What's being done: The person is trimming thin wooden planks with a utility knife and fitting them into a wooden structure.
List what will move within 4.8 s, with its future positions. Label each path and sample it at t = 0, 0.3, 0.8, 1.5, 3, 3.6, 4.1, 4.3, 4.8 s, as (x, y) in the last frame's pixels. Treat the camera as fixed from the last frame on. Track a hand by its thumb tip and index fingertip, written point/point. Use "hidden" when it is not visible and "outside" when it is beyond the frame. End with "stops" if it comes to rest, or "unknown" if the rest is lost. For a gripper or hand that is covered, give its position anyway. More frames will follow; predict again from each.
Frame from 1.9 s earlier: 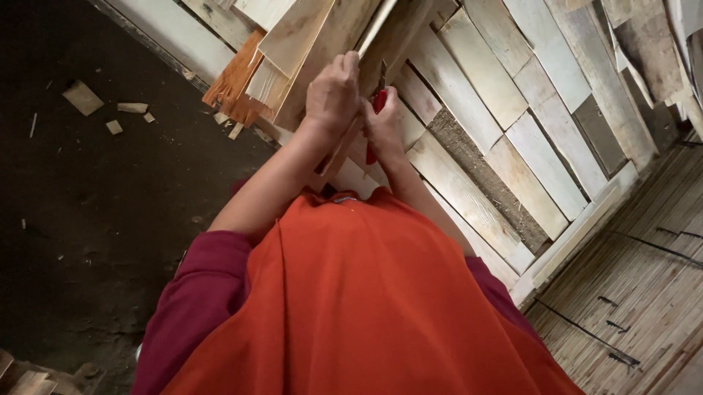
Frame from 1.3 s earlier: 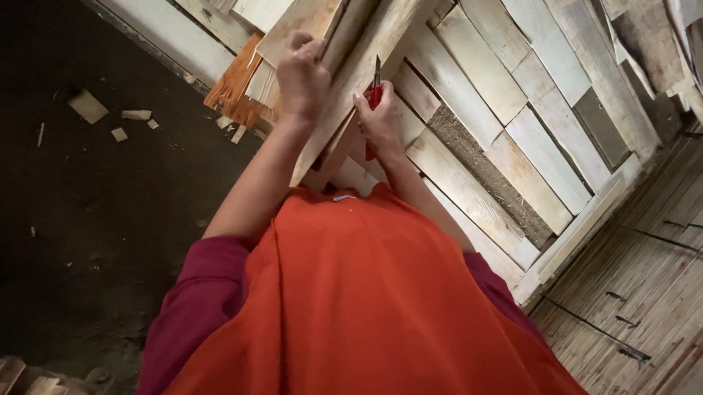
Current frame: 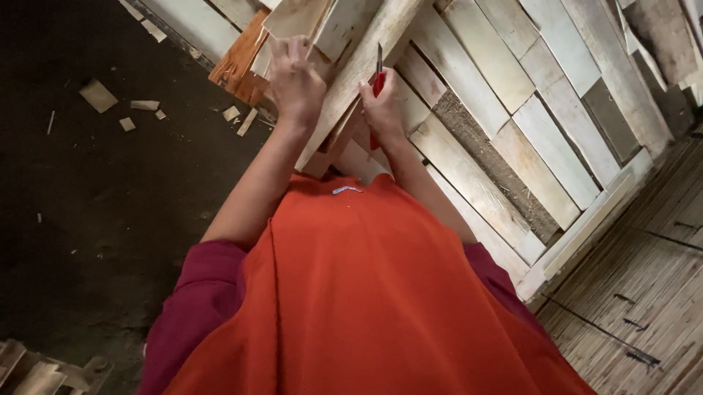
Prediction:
red utility knife: (378, 81) (377, 79) (382, 85) (513, 147) (524, 195) stops
long speckled thin plank: (341, 24) (345, 25) (323, 36) (476, 115) (499, 169) stops
left hand: (298, 69)/(309, 48) (308, 67)/(319, 62) (316, 41)/(306, 24) (454, 116)/(450, 94) (494, 200)/(513, 172) (493, 196)/(511, 173) stops
right hand: (360, 81)/(372, 76) (360, 79)/(372, 75) (364, 86)/(374, 92) (499, 150)/(501, 134) (512, 210)/(530, 182) (509, 208)/(529, 181) (511, 211)/(528, 181) stops

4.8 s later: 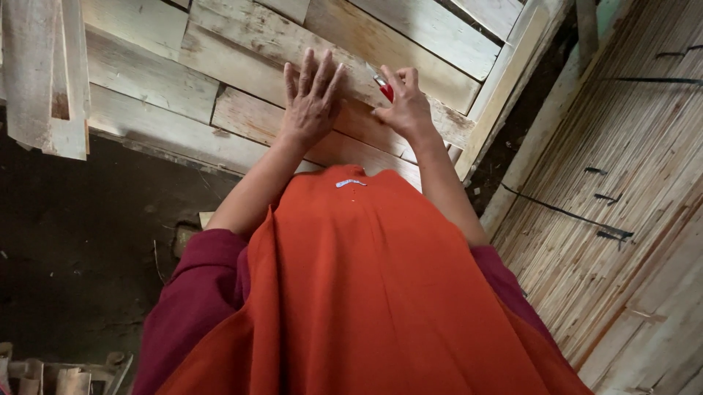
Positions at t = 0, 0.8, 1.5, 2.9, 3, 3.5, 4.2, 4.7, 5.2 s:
red utility knife: (386, 89) (383, 88) (378, 100) (454, 145) (454, 144) (455, 141) (445, 163) (457, 167) (476, 173)
long speckled thin plank: (328, 68) (327, 69) (328, 65) (336, 72) (335, 72) (338, 69) (337, 74) (345, 74) (348, 73)
left hand: (343, 100)/(343, 65) (346, 99)/(342, 66) (345, 96)/(340, 66) (447, 144)/(461, 113) (447, 143)/(461, 114) (452, 143)/(463, 111) (447, 143)/(463, 113) (444, 138)/(464, 123) (457, 125)/(478, 126)
right hand: (380, 114)/(385, 67) (371, 113)/(384, 64) (367, 106)/(381, 81) (454, 143)/(457, 140) (454, 142)/(457, 142) (453, 142)/(462, 137) (443, 169)/(446, 168) (457, 168)/(461, 162) (473, 169)/(475, 166)

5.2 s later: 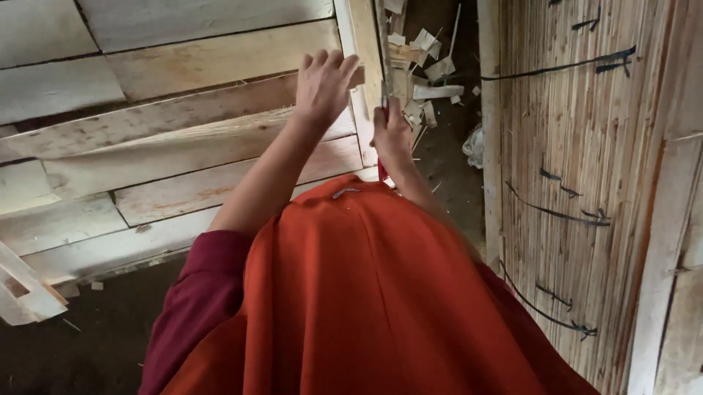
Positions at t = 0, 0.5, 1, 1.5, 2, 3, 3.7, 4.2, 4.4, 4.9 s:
red utility knife: (384, 112) (404, 117) (395, 110) (382, 101) (378, 100) (386, 112) (393, 115) (381, 93) (380, 93) (383, 105)
long speckled thin plank: (187, 112) (238, 165) (220, 150) (214, 145) (211, 144) (214, 146) stops
left hand: (333, 79)/(355, 64) (377, 91)/(372, 76) (358, 113)/(371, 80) (364, 113)/(371, 76) (363, 115)/(368, 80) (356, 117)/(370, 80) (373, 113)/(372, 81) (368, 117)/(373, 82) (373, 110)/(374, 80) (375, 122)/(373, 83)
right hand: (378, 111)/(379, 105) (396, 107)/(399, 112) (395, 115)/(397, 112) (379, 106)/(387, 101) (379, 113)/(385, 101) (391, 132)/(394, 119) (389, 130)/(397, 121) (379, 109)/(385, 100) (376, 109)/(384, 98) (378, 125)/(388, 119)

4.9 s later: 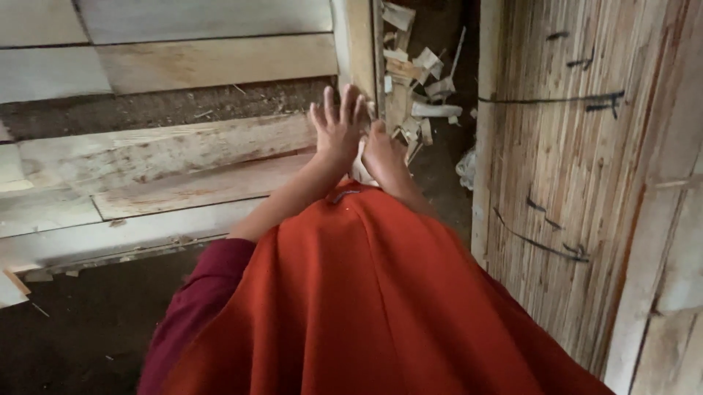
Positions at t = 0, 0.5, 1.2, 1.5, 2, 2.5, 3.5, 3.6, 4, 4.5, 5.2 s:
red utility knife: (371, 121) (380, 131) (375, 128) (374, 132) (388, 130) (392, 159) (297, 107) (291, 98) (290, 78) (339, 43) (255, 71)
long speckled thin plank: (198, 148) (196, 148) (194, 148) (196, 146) (201, 152) (185, 58) (206, 72) (201, 66) (225, 28) outside (319, 12)
left hand: (363, 137)/(363, 98) (358, 127)/(364, 96) (350, 121)/(355, 107) (349, 120)/(354, 108) (352, 131)/(359, 123) (376, 138)/(374, 132) (279, 115)/(271, 107) (267, 118)/(261, 107) (173, 126)/(158, 110) (149, 99)/(150, 98) (200, 96)/(160, 52)
right hand: (365, 140)/(376, 135) (381, 137)/(388, 135) (373, 139)/(379, 126) (372, 139)/(377, 129) (368, 140)/(378, 136) (375, 135)/(386, 130) (287, 128)/(292, 84) (285, 130)/(284, 79) (275, 95)/(279, 49) (316, 58)/(345, 23) (260, 82)/(253, 50)

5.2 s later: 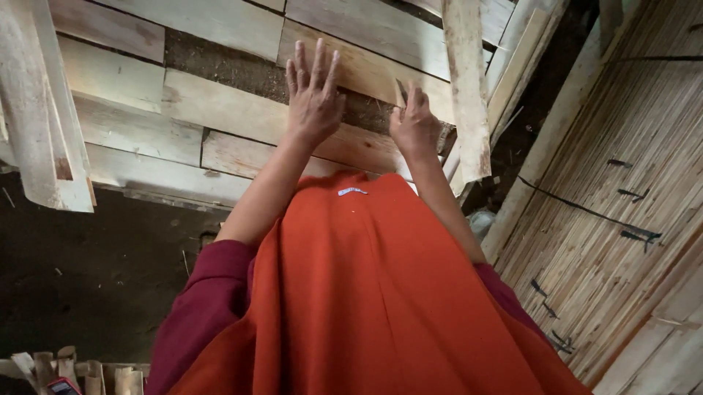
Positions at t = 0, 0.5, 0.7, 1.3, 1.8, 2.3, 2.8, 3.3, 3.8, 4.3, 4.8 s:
red utility knife: (402, 99) (403, 94) (404, 93) (411, 77) hidden hidden hidden (405, 77) (401, 81) stops
left hand: (342, 97)/(337, 50) (345, 92)/(348, 47) (346, 89)/(348, 45) (358, 74)/(348, 29) (357, 59)/(356, 17) (355, 58)/(357, 18) (357, 59)/(357, 18) (348, 69)/(354, 22) (365, 88)/(364, 44) stops
right hand: (399, 109)/(411, 83) (403, 107)/(413, 76) (402, 106)/(415, 74) (412, 82)/(418, 59) (419, 79)/(428, 41) (417, 79)/(427, 40) (415, 75)/(427, 41) (391, 98)/(412, 57) (384, 96)/(406, 62) (383, 98)/(406, 64) (381, 97)/(402, 68)

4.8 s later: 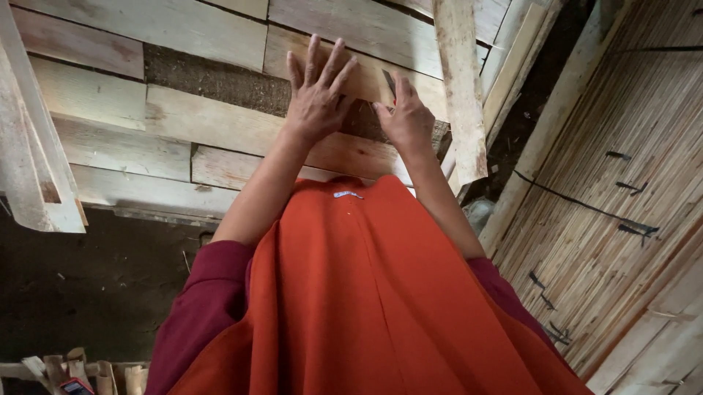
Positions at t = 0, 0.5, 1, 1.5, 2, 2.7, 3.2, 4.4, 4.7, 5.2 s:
red utility knife: (391, 88) (393, 87) (394, 87) (397, 112) (381, 141) (378, 144) (397, 145) (408, 176) stops
left hand: (356, 99)/(356, 57) (357, 100)/(356, 56) (357, 101)/(357, 55) (333, 125)/(344, 89) (332, 159)/(324, 124) (335, 157)/(323, 120) (333, 159)/(325, 122) (378, 182)/(395, 149) (388, 179)/(401, 150) (402, 178)/(406, 145)
right hand: (375, 105)/(396, 74) (374, 105)/(394, 74) (375, 105)/(395, 77) (390, 125)/(400, 119) (364, 165)/(378, 136) (364, 167)/(378, 140) (398, 157)/(398, 137) (409, 186)/(413, 185) stops

